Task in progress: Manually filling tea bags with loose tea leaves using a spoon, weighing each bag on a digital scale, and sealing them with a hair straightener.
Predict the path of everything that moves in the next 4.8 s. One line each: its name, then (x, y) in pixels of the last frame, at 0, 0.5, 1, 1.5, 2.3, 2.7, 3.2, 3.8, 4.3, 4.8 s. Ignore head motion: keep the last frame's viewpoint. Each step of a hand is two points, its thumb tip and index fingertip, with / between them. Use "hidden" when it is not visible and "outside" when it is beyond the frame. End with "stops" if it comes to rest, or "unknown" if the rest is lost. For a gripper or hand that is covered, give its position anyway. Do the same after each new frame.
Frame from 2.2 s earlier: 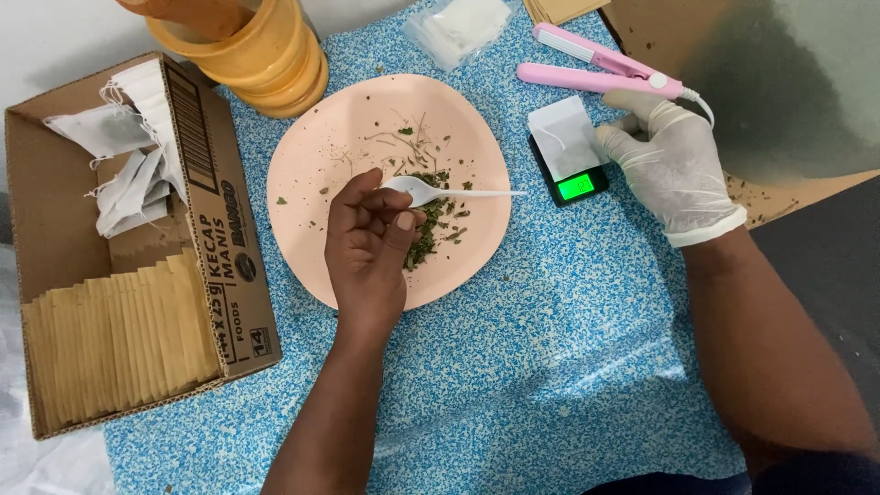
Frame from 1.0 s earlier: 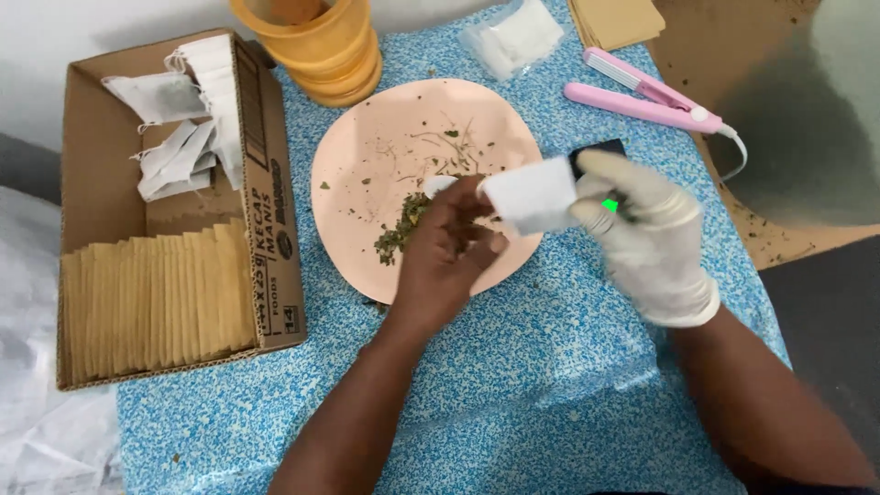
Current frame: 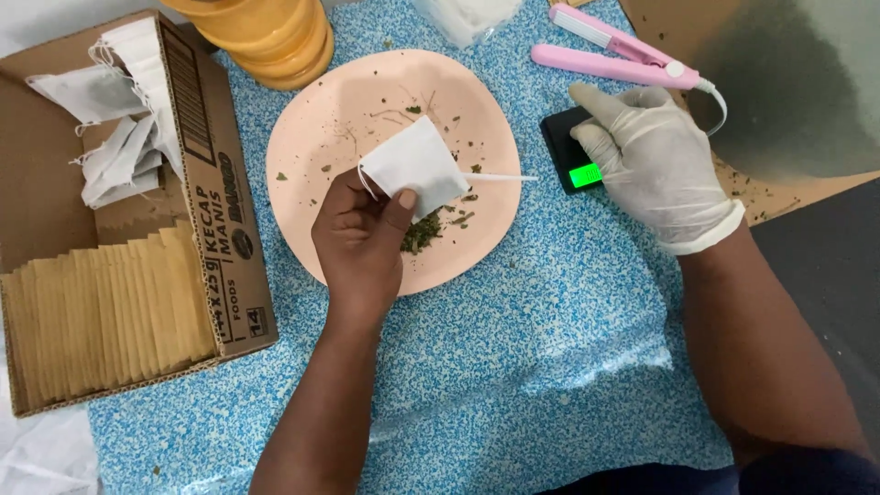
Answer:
white tea bag with string: (415, 168) (414, 169) (417, 169) (418, 171) (452, 185) (473, 183) (583, 115) (506, 194) (480, 186) (472, 191)
left hand: (410, 197)/(389, 172) (410, 196)/(387, 170) (412, 197)/(390, 171) (416, 197)/(392, 169) (445, 210)/(428, 188) (452, 210)/(435, 178) (418, 199)/(402, 168) (451, 209)/(461, 178) (463, 220)/(467, 202) (435, 203)/(424, 173)
right hand: (582, 131)/(577, 86) (581, 134)/(575, 91) (627, 141)/(616, 53) (611, 166)/(610, 84) (520, 198)/(507, 151) (507, 197)/(497, 167) (610, 140)/(604, 96) (553, 214)/(526, 163) (518, 216)/(509, 160) (508, 216)/(496, 165)

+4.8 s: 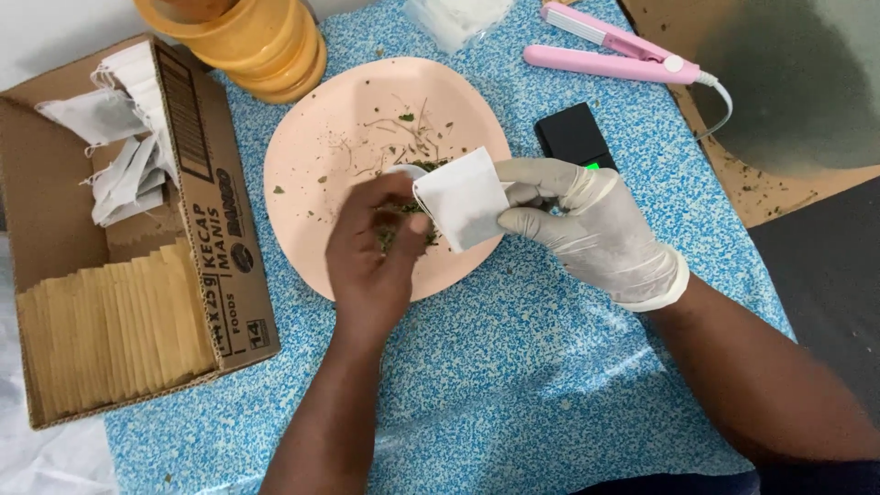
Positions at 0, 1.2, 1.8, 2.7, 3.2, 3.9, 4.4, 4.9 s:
white tea bag with string: (463, 199) (474, 174) (587, 110) (576, 125) stops
left hand: (421, 215)/(410, 185) (483, 306)/(476, 227) (441, 227)/(426, 198) stops
right hand: (498, 224)/(485, 174) (512, 206)/(502, 147) (610, 135)/(605, 86) (617, 132)/(609, 97) (628, 103)/(625, 85) stops

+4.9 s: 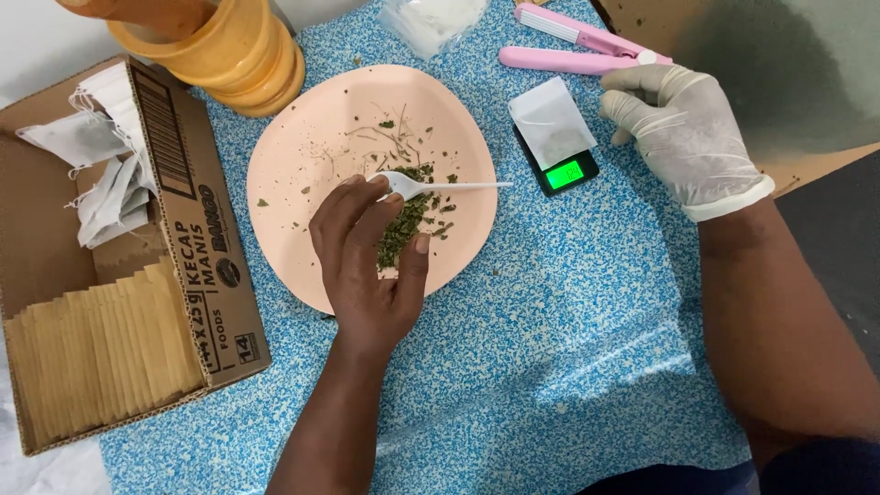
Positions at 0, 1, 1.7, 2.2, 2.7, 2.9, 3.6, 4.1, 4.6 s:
white tea bag with string: (553, 122) (550, 122) (503, 144) (342, 199) (279, 189) (281, 191) (286, 194) stops
white plastic spoon: (430, 186) (430, 186) (430, 186) (428, 185) (425, 184) (415, 179) (430, 163) (440, 161) (444, 177)
left hand: (419, 232)/(400, 205) (415, 230)/(398, 201) (333, 221)/(317, 175) (337, 205)/(340, 193) (259, 197)/(265, 183) (260, 196)/(267, 185) (265, 197)/(277, 187) (267, 204)/(285, 195) (268, 205)/(287, 197)
right hand: (602, 100)/(595, 83) (575, 127)/(575, 99) (532, 160)/(529, 118) (383, 195)/(380, 175) (437, 197)/(437, 183) (429, 183)/(424, 178) (428, 176)/(435, 173) (502, 156)/(468, 168) (453, 172)/(446, 168)

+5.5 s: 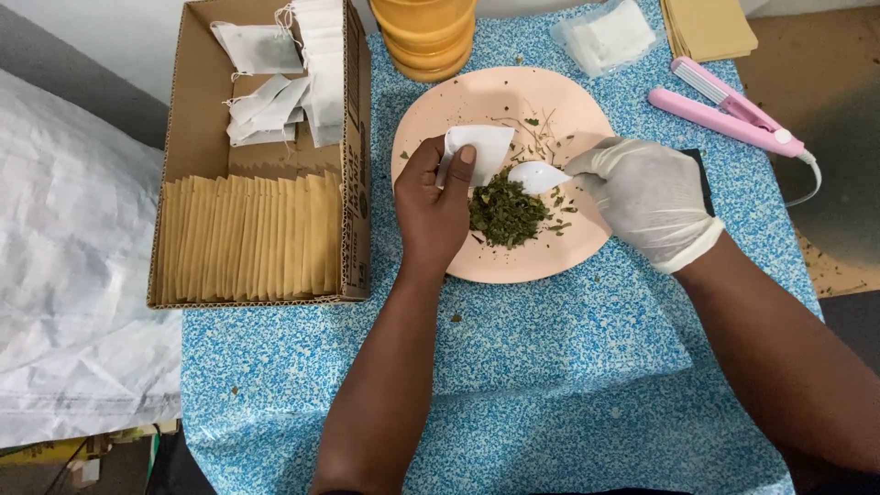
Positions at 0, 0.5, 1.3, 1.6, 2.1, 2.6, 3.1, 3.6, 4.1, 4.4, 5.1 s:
white tea bag with string: (477, 154) (482, 155) (518, 176) (520, 175) (515, 162) (486, 152) stops
white plastic spoon: (564, 176) (579, 172) (590, 131) (585, 134) (591, 121) (603, 162) (607, 157) (584, 178) (569, 189) (579, 182) (584, 179)
left hand: (459, 150)/(470, 147) (469, 153)/(459, 182) (499, 172)/(487, 195) (500, 173)/(487, 199) (494, 171)/(506, 157) (468, 153)/(484, 155) (469, 154)/(483, 159) (468, 154)/(479, 172) (461, 158)/(472, 140) stops
right hand: (582, 174)/(571, 176) (610, 175)/(585, 167) (620, 130)/(598, 125) (625, 127)/(599, 135) (600, 109)/(600, 120) (616, 170)/(618, 161) (645, 146)/(639, 159) (594, 178)/(606, 166) (576, 185)/(587, 168) (589, 186)/(595, 176) (593, 182)/(594, 175)

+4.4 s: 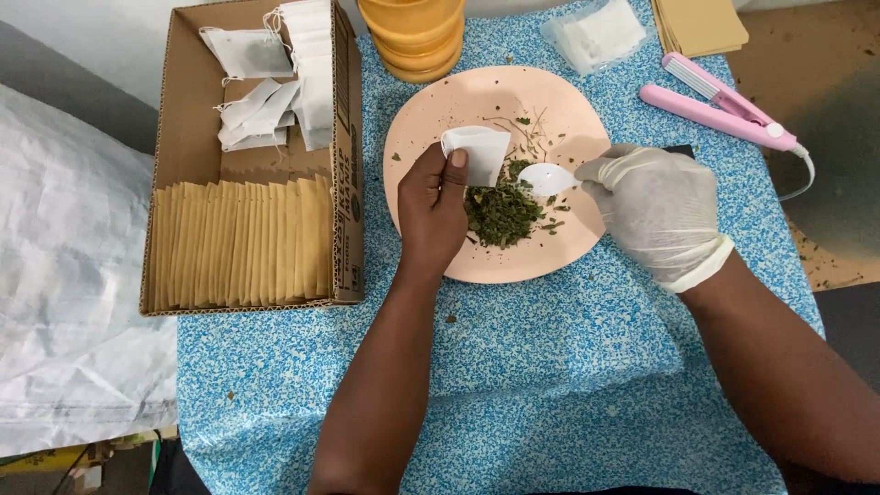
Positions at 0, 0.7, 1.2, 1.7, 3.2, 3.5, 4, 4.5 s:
white tea bag with string: (477, 154) (477, 154) (477, 155) (484, 158) (507, 170) (506, 169) (484, 155) (518, 168)
white plastic spoon: (572, 180) (576, 177) (561, 181) (575, 170) (566, 132) (575, 130) (547, 186) (552, 187)
left hand: (451, 158)/(464, 142) (451, 159)/(462, 138) (451, 158)/(461, 138) (464, 155)/(480, 160) (485, 165)/(494, 182) (483, 164)/(488, 186) (459, 152)/(478, 139) (481, 158)/(496, 140)
right hand: (582, 184)/(588, 174) (586, 180)/(586, 173) (575, 179)/(569, 177) (605, 172)/(581, 161) (581, 136)/(576, 125) (597, 137)/(579, 127) (555, 181)/(554, 170) (525, 178)/(528, 167)

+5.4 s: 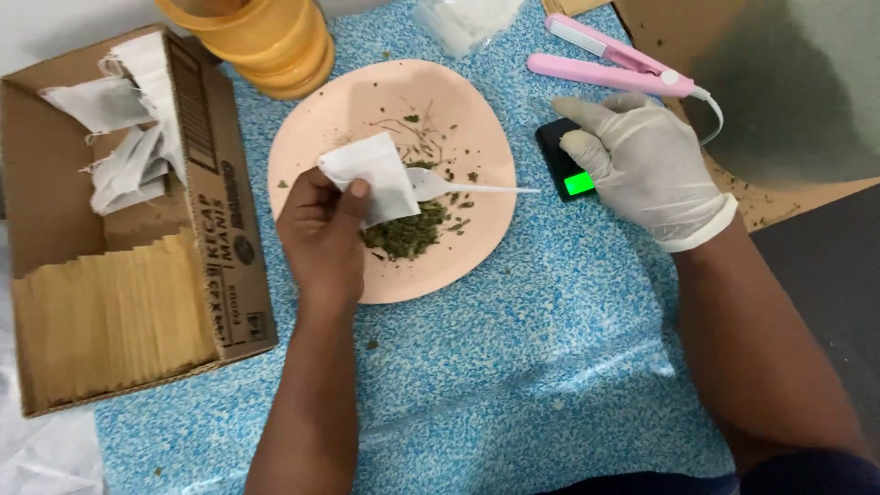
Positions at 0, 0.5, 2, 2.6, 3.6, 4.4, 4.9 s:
white tea bag with string: (371, 179) (375, 181) (378, 181) (377, 181) (454, 185) (578, 133) (576, 136)
left hand: (359, 184)/(347, 170) (366, 187)/(349, 170) (371, 187)/(355, 171) (369, 188)/(353, 168) (430, 210)/(413, 183) (414, 201)/(403, 174) (401, 198)/(392, 173)
right hand: (573, 137)/(561, 102) (577, 137)/(563, 102) (616, 171)/(602, 92) (612, 170)/(599, 100) (484, 224)/(464, 171) (603, 160)/(600, 99) (635, 100)/(635, 74)

